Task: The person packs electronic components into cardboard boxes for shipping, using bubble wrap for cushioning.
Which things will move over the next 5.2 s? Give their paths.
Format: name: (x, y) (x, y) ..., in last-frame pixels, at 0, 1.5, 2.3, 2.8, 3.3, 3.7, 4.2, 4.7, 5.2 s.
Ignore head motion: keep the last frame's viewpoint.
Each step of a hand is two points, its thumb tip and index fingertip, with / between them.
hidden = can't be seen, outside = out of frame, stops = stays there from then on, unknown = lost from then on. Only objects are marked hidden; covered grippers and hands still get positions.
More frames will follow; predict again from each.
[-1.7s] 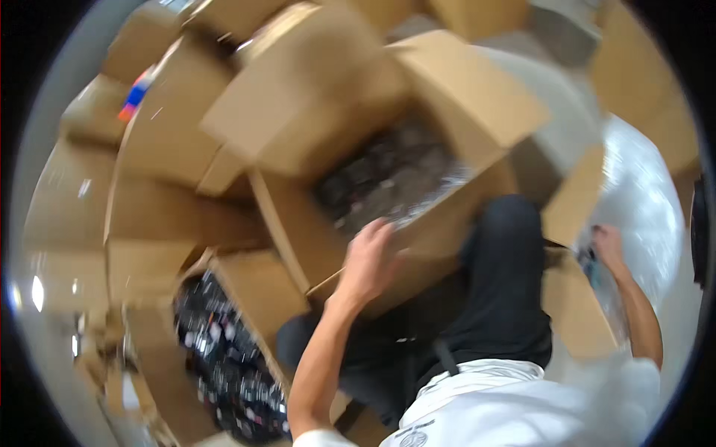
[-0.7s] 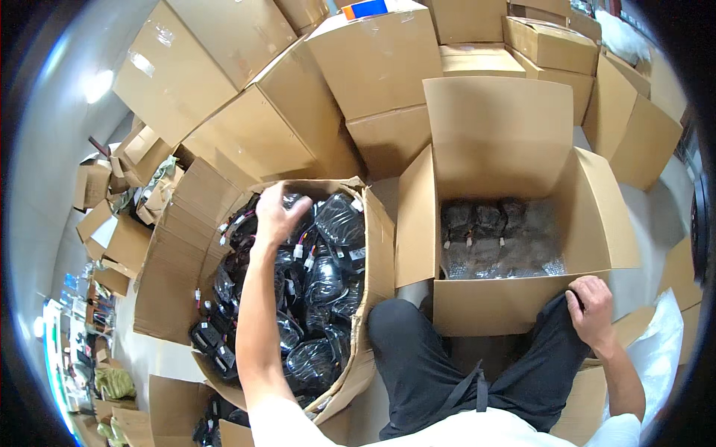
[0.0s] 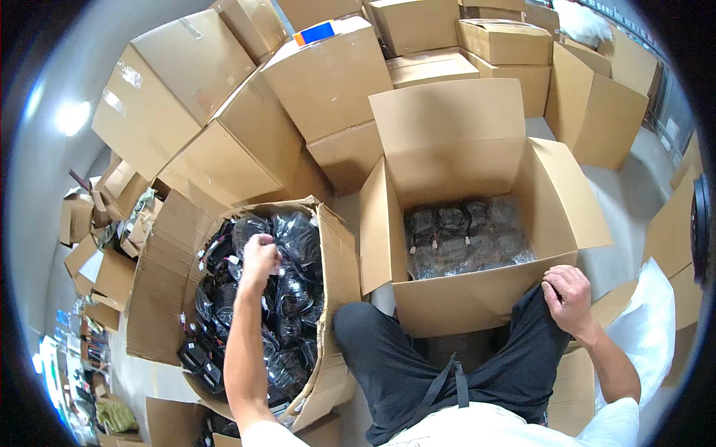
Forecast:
black plastic-wrapped electronic module: (251, 231) (509, 199) (502, 207) stops
black plastic-wrapped electronic module: hidden (416, 188) (436, 193) (431, 249) (432, 254) stops
black plastic-wrapped electronic module: hidden hidden hidden hidden hidden hidden hidden (294, 253) (281, 188)
black plastic-wrapped electronic module: hidden hidden (305, 259) (305, 259) (305, 259) (305, 259) (305, 259) (305, 259) (300, 225)
left hand: (273, 248)/(273, 237) (400, 191)/(408, 198) (466, 219)/(473, 227) (496, 251)/(478, 217) (492, 242)/(476, 212) (468, 280)/(480, 234) (344, 258)/(339, 251) (298, 256)/(285, 256) (297, 239)/(290, 217)
right hand: (548, 284)/(550, 281) (510, 195)/(519, 188) (453, 181)/(428, 207) (432, 236)/(434, 240) (435, 253)/(442, 245) (436, 258)/(441, 251) (469, 264)/(467, 252) (487, 263)/(489, 251) (463, 217)/(453, 188)

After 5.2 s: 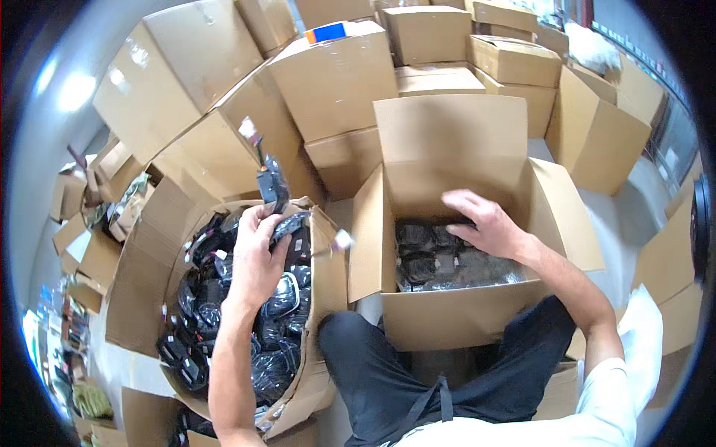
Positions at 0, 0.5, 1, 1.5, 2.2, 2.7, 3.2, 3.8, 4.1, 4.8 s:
black plastic-wrapped electronic module: (273, 187) (449, 189) (449, 259) (444, 266) stops
black plastic-wrapped electronic module: (290, 226) (390, 189) (398, 199) (383, 199) (412, 210) (478, 269) (476, 262) stops
black plastic-wrapped electronic module: hidden hidden hidden hidden hidden hidden hidden hidden (188, 292) (163, 294)
left hand: (285, 239)/(281, 217) (383, 180)/(377, 164) (387, 188)/(383, 187) (374, 189)/(368, 187) (395, 193)/(377, 194) (404, 200)/(380, 193) (395, 198)/(377, 186) (204, 328)/(173, 310) (191, 311)/(175, 291) (155, 320)/(140, 302)
right hand: (455, 231)/(447, 200) (452, 202)/(457, 186) (457, 251)/(457, 255) (454, 259)/(459, 256) (418, 226)/(418, 206) (479, 257)/(484, 258) (477, 247)/(480, 237) (491, 263)/(489, 252) (497, 275)/(494, 263) (485, 261)/(486, 253)

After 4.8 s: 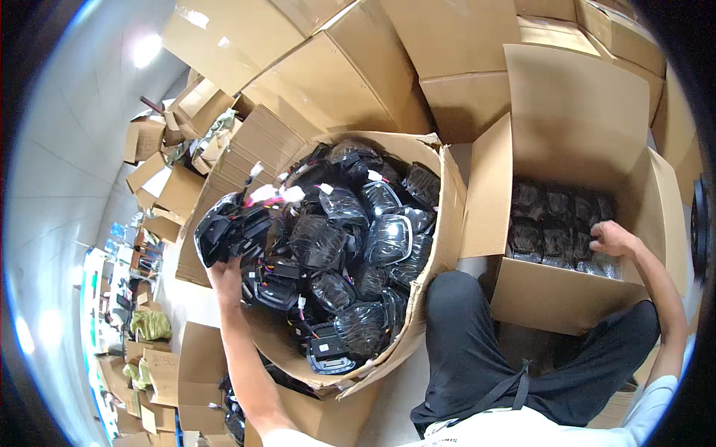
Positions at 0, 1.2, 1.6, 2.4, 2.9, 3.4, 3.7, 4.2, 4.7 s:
black plastic-wrapped electronic module: (253, 227) (599, 206) (620, 206) (604, 236) (600, 244) (602, 223) stops
black plastic-wrapped electronic module: (233, 232) hidden (542, 145) (568, 168) (567, 169) (572, 170) (577, 169) (550, 252) (527, 268)
black plastic-wrapped electronic module: (217, 232) (557, 146) (514, 139) (553, 171) (552, 171) (536, 156) (540, 152) (526, 143) (526, 150)
left hand: (239, 255)/(224, 235) (555, 168)/(555, 142) (508, 139)/(500, 129) (549, 169)/(540, 161) (547, 170)/(539, 161) (525, 164)/(529, 162) (529, 162)/(536, 159) (510, 145)/(510, 141) (510, 146)/(513, 147)
right hand: (595, 248)/(597, 239) (612, 214)/(595, 182) (619, 205)/(626, 210) (608, 233)/(619, 231) (610, 249)/(614, 248) (592, 189)/(600, 161) (567, 197)/(567, 170) (540, 249)/(544, 249) (527, 251)/(526, 263)

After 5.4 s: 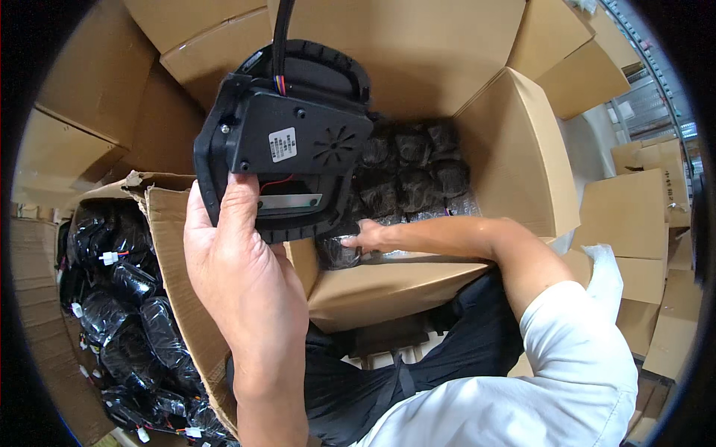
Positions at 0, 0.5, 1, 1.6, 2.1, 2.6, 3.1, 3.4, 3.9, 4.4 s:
black plastic-wrapped electronic module: (286, 142) (286, 162) (398, 218) (396, 235) (394, 236) stops
black plastic-wrapped electronic module: hidden hidden hidden hidden hidden hidden (116, 375) outside outside (684, 161)
black plastic-wrapped electronic module: hidden hidden hidden hidden hidden hidden (119, 357) (112, 417) (322, 220) (405, 226)
left hand: (229, 166)/(243, 149) (242, 170)/(252, 153) (270, 134)/(277, 140) (255, 145)/(260, 149) (311, 106)/(284, 113) (154, 408)/(119, 421) (137, 372)/(117, 371) (109, 444)/(95, 426) (226, 273)/(219, 217) (404, 223)/(382, 184)
right hand: (341, 242)/(353, 239) (358, 169)/(388, 93) (397, 224)/(400, 203) (403, 230)/(408, 232) (395, 232)/(394, 214) (422, 218)/(422, 201) (436, 226)/(435, 213) (418, 218)/(418, 203) outside (597, 60)/(564, 14)

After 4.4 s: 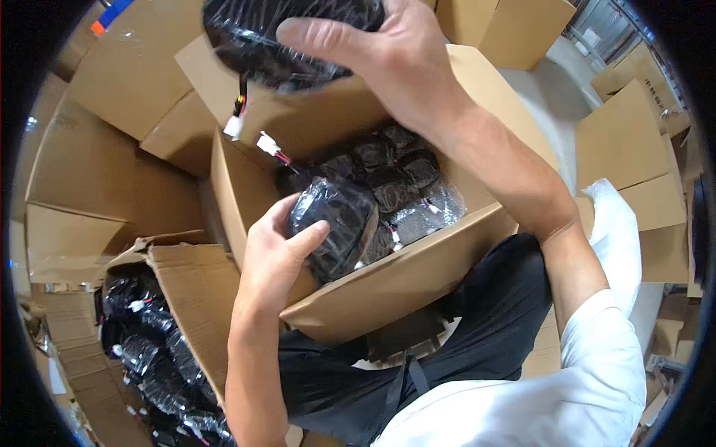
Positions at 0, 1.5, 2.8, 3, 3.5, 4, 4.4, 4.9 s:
black plastic-wrapped electronic module: (293, 36) (407, 224) stops
black plastic-wrapped electronic module: (333, 227) (248, 180) (444, 197) (444, 199) (444, 198) (439, 206) (439, 204) (444, 206)
left hand: (324, 225)/(310, 199) (260, 195)/(270, 190) (342, 210)/(326, 204) (338, 209)/(324, 204) (335, 211)/(322, 201) (332, 210)/(316, 202) (329, 209)/(317, 198) (331, 197)/(318, 184)
right hand: (299, 27)/(296, 4) (305, 147)/(287, 164) (443, 186)/(446, 175) (448, 194)/(451, 177) (452, 186)/(447, 171) (453, 202)/(448, 191) (457, 215)/(448, 187) (439, 202)/(440, 189)

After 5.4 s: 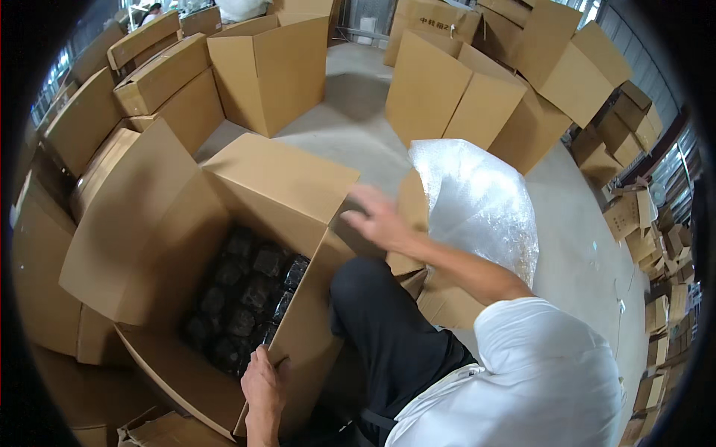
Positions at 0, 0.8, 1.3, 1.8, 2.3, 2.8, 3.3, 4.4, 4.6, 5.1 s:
clear bubble wrap sheet: (475, 201) (465, 157) (343, 328) (212, 386) (60, 293) (213, 291) (234, 307) (242, 309) (235, 313) (232, 323)
left hand: (286, 366)/(264, 348) (281, 354)/(264, 338) (270, 283)/(227, 254) (151, 328)/(133, 314) unknown
right hand: (347, 217)/(349, 190) (483, 99)/(481, 102) (276, 274)/(270, 280) (266, 307)/(203, 263) (194, 99)/(174, 85) (265, 269)/(267, 266) (288, 281)/(288, 280) (318, 294)/(313, 288) (316, 304)/(310, 292) (265, 319)/(266, 307)

